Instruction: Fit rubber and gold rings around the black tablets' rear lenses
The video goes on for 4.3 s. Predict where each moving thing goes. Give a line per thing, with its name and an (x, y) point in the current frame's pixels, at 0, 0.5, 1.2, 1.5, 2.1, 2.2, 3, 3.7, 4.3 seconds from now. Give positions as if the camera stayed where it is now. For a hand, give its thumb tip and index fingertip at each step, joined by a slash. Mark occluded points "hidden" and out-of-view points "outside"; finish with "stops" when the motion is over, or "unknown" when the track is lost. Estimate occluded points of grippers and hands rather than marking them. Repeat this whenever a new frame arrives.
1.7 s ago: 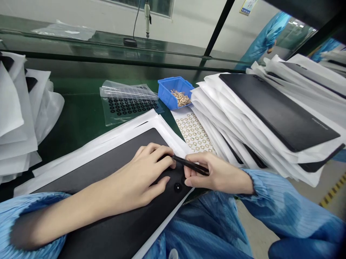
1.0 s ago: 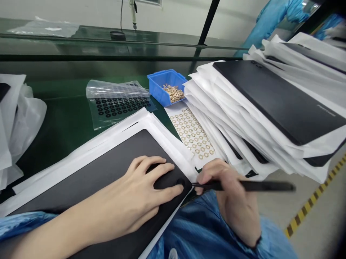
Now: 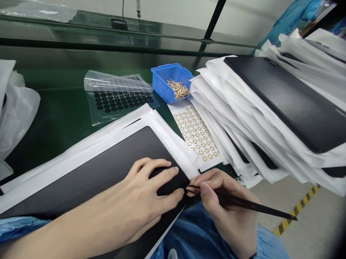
black tweezers: (241, 203) (241, 201) (239, 195) (240, 196) (233, 182) (235, 184) (239, 191) (239, 181) (234, 180)
right hand: (199, 181)/(204, 196) (198, 181)/(202, 195) (198, 180)/(201, 192) (196, 181)/(200, 194) (196, 180)/(201, 190) (199, 182)/(202, 187) (198, 179)/(200, 189) (201, 182)/(202, 183) (202, 185)/(203, 188)

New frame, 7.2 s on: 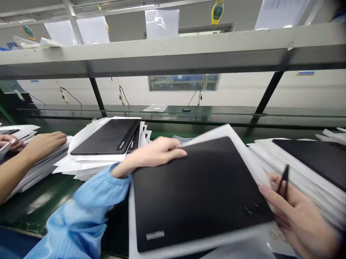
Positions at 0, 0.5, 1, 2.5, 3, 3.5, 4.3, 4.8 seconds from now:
black tweezers: (283, 183) (273, 201) (312, 224) hidden hidden hidden (187, 162) (235, 194)
black tablet on white sheet: (197, 193) (158, 156) (133, 131) hidden hidden (94, 130) (95, 126) (95, 126)
black tablet on white sheet: hidden (172, 214) (172, 214) (172, 214) (172, 214) (172, 214) (181, 218) (185, 224)
stack of tablets with white sheets: (105, 153) (105, 153) (105, 153) hidden hidden (99, 147) (98, 137) (98, 137)
right hand: (259, 185)/(261, 185) (251, 199)/(251, 203) (295, 202)/(274, 213) unknown

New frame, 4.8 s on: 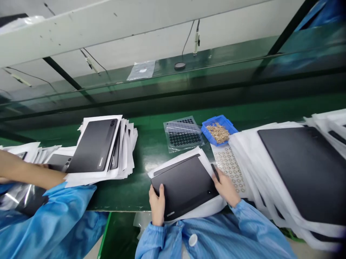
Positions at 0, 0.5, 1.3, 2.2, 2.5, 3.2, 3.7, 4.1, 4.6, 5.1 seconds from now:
black tweezers: (216, 173) (215, 184) (254, 194) (250, 190) (251, 191) (251, 191) (251, 192) (251, 190) (240, 200) (243, 201)
clear sheet of black rubber rings: (183, 134) (183, 134) (183, 134) (179, 139) stops
gold ring: hidden hidden hidden hidden hidden hidden hidden (228, 186) (218, 201) (219, 199)
left hand: (160, 184)/(155, 181) (161, 184)/(152, 180) (206, 206)/(217, 199) (194, 161)/(188, 152) (194, 165)/(189, 157) (188, 160)/(185, 151) (227, 208)/(228, 194) (226, 205)/(227, 194) (207, 195)/(216, 190) (206, 207)/(217, 204)
right hand: (212, 174)/(208, 167) (213, 182)/(208, 178) (241, 188)/(241, 186) (236, 185)/(237, 186) (236, 185)/(237, 186) (236, 185)/(238, 186) (237, 185)/(239, 187) (237, 184)/(238, 186) (233, 196)/(232, 200) (231, 195)/(232, 199)

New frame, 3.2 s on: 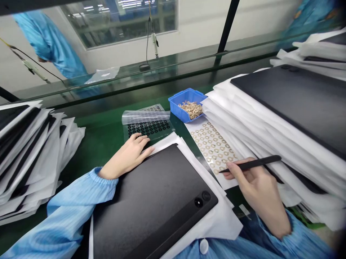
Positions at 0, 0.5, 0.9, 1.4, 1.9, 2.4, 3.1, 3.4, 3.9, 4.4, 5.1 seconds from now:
black tweezers: (250, 165) (252, 165) (250, 163) (242, 182) (246, 183) (246, 183) (265, 200) (266, 200) (264, 208) (223, 78) (138, 120)
gold ring: hidden hidden (217, 169) (207, 198) (208, 195) (207, 195) (206, 196) (206, 196) (207, 197) (190, 104) hidden
left hand: (154, 148)/(151, 139) (225, 208)/(221, 181) (222, 202)/(220, 184) (188, 194)/(200, 180) (190, 221)/(208, 208) (189, 223)/(208, 209) (196, 223)/(210, 199) (200, 221)/(209, 197) (201, 220)/(203, 196) (200, 224)/(204, 198) (134, 140)/(134, 145)
right hand: (228, 163)/(231, 166) (229, 162)/(233, 166) (228, 162)/(231, 165) (228, 179)/(228, 188) (225, 180)/(229, 187) (224, 181)/(227, 189) (224, 192)/(229, 193) (227, 196)/(231, 195) (222, 200)/(228, 200) (199, 87)/(203, 91) (136, 124)/(141, 123)

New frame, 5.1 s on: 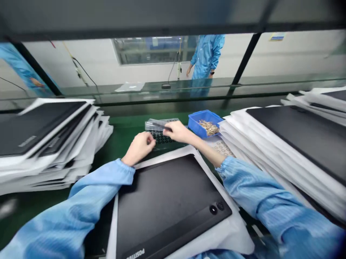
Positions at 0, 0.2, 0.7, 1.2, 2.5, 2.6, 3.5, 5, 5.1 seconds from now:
black tweezers: (164, 127) (158, 137) (158, 138) (159, 135) (236, 198) (237, 197) (275, 220) (272, 214) (272, 214)
black rubber ring: hidden hidden hidden (153, 141) (220, 205) stops
left hand: (157, 143)/(156, 147) (146, 143)/(138, 147) (152, 137)/(150, 144) (153, 139)/(152, 145) (208, 204)/(209, 210) (209, 204)/(210, 210) (205, 212)/(224, 207) (210, 215)/(220, 208) (211, 216)/(220, 205)
right hand: (162, 130)/(165, 131) (153, 143)/(157, 143) (154, 141)/(159, 143) (156, 138)/(157, 140) (222, 202)/(225, 210) (223, 202)/(225, 209) (238, 200)/(235, 205) (230, 200)/(236, 210) (231, 200)/(236, 209)

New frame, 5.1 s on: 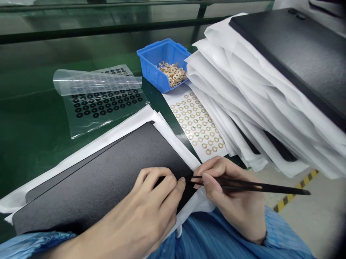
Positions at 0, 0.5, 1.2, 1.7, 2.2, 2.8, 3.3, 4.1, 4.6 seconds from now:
black tweezers: (250, 186) (248, 180) (245, 178) (238, 171) (239, 172) (236, 168) (240, 168) (235, 164) (234, 100)
left hand: (178, 204)/(189, 183) (180, 204)/(189, 184) (178, 206)/(188, 188) (179, 206)/(184, 192) (179, 206)/(182, 196) (178, 203)/(184, 190) (174, 203)/(191, 186) (176, 206)/(184, 193) (177, 202)/(182, 191)
right hand: (201, 175)/(208, 187) (198, 174)/(204, 185) (197, 173)/(202, 183) (197, 174)/(204, 184) (196, 172)/(201, 181) (198, 173)/(204, 182) (200, 179)/(201, 176) (207, 173)/(206, 178) (177, 124)/(183, 131)

